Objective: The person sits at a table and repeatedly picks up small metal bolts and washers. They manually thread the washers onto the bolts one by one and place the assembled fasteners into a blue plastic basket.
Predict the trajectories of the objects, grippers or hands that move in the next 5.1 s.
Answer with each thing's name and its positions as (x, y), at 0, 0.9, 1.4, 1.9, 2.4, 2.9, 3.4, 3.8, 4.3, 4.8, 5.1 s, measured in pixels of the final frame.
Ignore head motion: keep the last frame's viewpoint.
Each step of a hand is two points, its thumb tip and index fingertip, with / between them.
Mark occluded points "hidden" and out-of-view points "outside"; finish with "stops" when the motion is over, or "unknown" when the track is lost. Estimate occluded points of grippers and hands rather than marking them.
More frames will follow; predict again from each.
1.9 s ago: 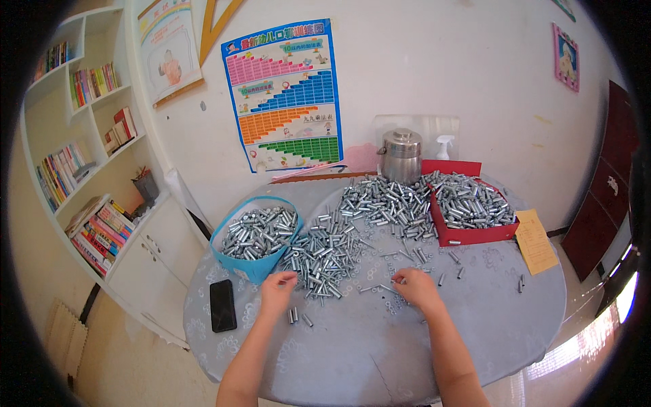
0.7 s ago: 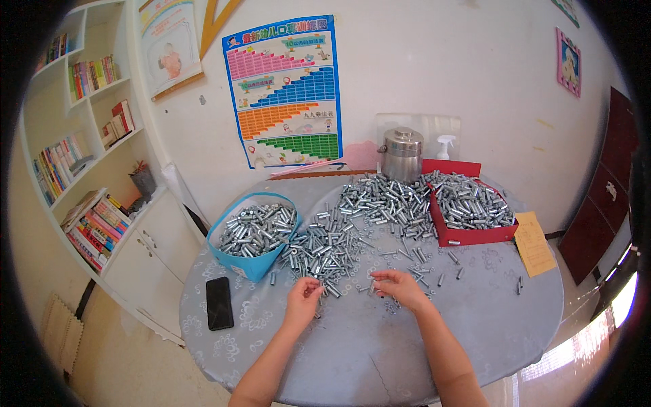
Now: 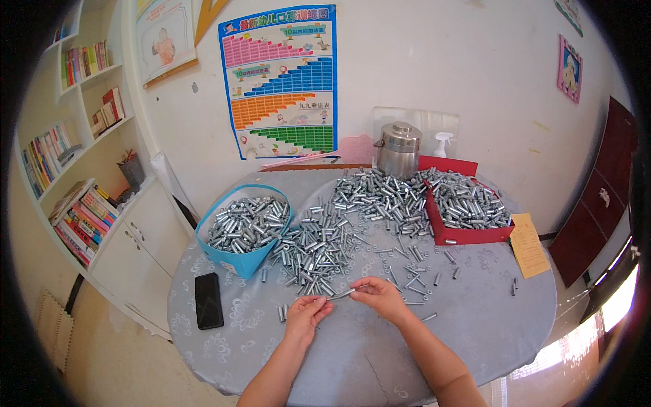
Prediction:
silver metal bolt: (343, 294) (308, 289) (320, 294) (331, 299) (330, 301) (335, 295) stops
silver metal sleeve: (325, 299) (305, 292) (315, 296) (326, 302) (326, 304) (331, 297) stops
left hand: (320, 299)/(320, 298) (299, 289)/(303, 292) (309, 292)/(312, 295) (319, 299)/(322, 301) (321, 300)/(326, 302) (326, 301)/(329, 298) (321, 298)/(325, 295) stops
right hand: (354, 295)/(351, 286) (346, 294)/(345, 288) (342, 293)/(346, 288) (344, 296)/(343, 292) (341, 299)/(337, 292) (348, 288)/(342, 285) (364, 261)/(367, 257) (354, 273)/(354, 271) (346, 290)/(345, 285) (363, 280)/(361, 277) (352, 285)/(361, 279)

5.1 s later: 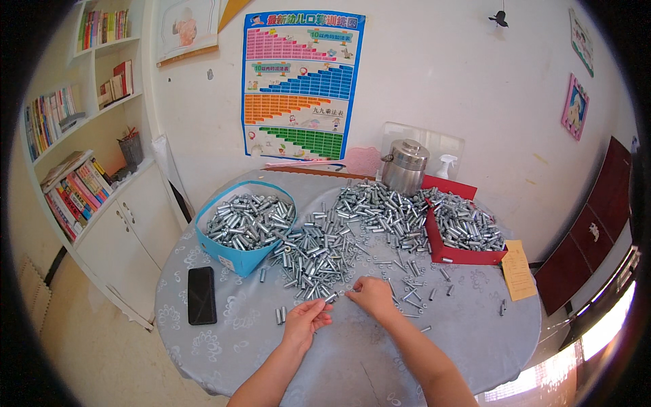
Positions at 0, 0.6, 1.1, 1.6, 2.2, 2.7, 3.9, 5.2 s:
silver metal bolt: (331, 298) (333, 300) (339, 307) (338, 306) (329, 303) (317, 295) hidden hidden
silver metal sleeve: (328, 300) (329, 302) (335, 308) (332, 307) (325, 304) (314, 296) hidden hidden
small metal nut: (347, 293) (345, 296) (348, 305) (347, 305) (335, 301) (324, 293) hidden hidden
silver bolt with sleeve: hidden hidden hidden hidden hidden hidden (308, 288) (329, 308)
left hand: (320, 303)/(324, 302) (320, 304)/(325, 306) (327, 307)/(330, 310) (323, 304)/(326, 307) (318, 303)/(321, 305) (307, 296)/(309, 296) (313, 292)/(309, 283) (340, 312)/(337, 308)
right hand: (350, 294)/(358, 288) (349, 300)/(348, 291) (350, 300)/(351, 308) (357, 293)/(347, 303) (353, 297)/(343, 304) (354, 295)/(345, 303) (355, 295)/(351, 297) (346, 301)/(342, 298)

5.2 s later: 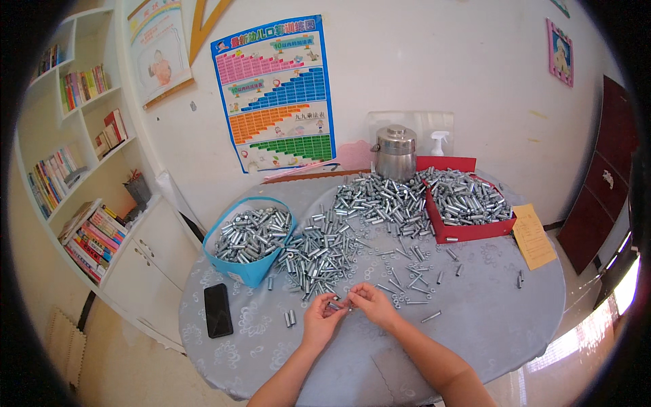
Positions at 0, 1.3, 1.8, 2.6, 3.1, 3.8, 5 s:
silver bolt with sleeve: (334, 305) (315, 301) (299, 297) (325, 306) (327, 308) (330, 298) (331, 300)
left hand: (345, 308)/(342, 305) (327, 304)/(318, 289) (292, 292)/(290, 286) (314, 299)/(318, 301) (316, 301)/(321, 305) (320, 303)/(323, 300) (322, 303)/(325, 303)
right hand: (350, 297)/(346, 294) (361, 289)/(360, 280) (349, 292)/(352, 286) (337, 306)/(338, 302) (336, 310)/(335, 303) (356, 283)/(355, 277) (364, 303)/(355, 290)

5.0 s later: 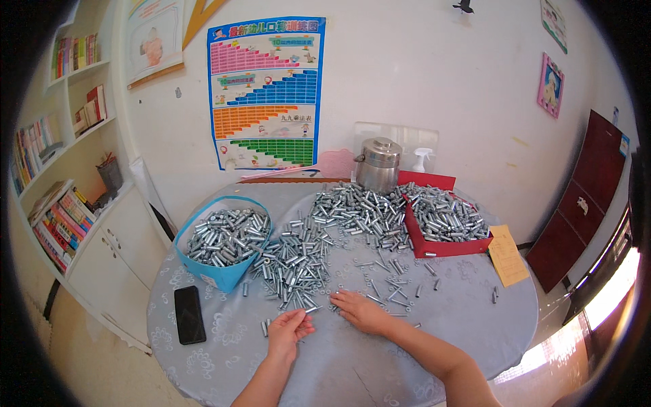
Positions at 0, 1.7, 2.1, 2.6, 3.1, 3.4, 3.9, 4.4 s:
silver bolt with sleeve: (311, 309) (314, 310) (315, 311) (317, 314) (324, 316) (322, 316) (319, 313) (318, 312)
small metal washer: hidden (352, 313) (336, 302) (341, 307) (335, 311) (329, 313) hidden hidden
right hand: (343, 314)/(334, 299) (353, 314)/(356, 308) (341, 306)/(344, 301) (343, 310)/(345, 306) (338, 312)/(336, 311) (336, 314)/(332, 310) (348, 308)/(349, 303) (341, 312)/(341, 304)

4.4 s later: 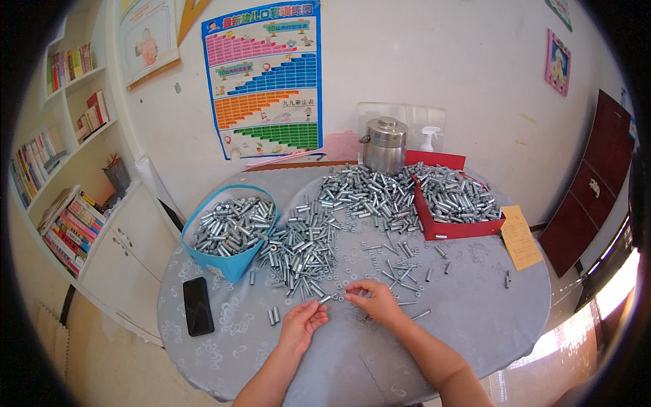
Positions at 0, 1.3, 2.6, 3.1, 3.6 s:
silver bolt with sleeve: (324, 299) (330, 302) (323, 299) (285, 281) (244, 233)
small metal nut: (346, 292) (340, 299) (329, 296) (290, 275) hidden
left hand: (313, 304)/(319, 303) (316, 304)/(320, 304) (312, 301)/(316, 301) (276, 287)/(276, 283) (254, 249)/(248, 237)

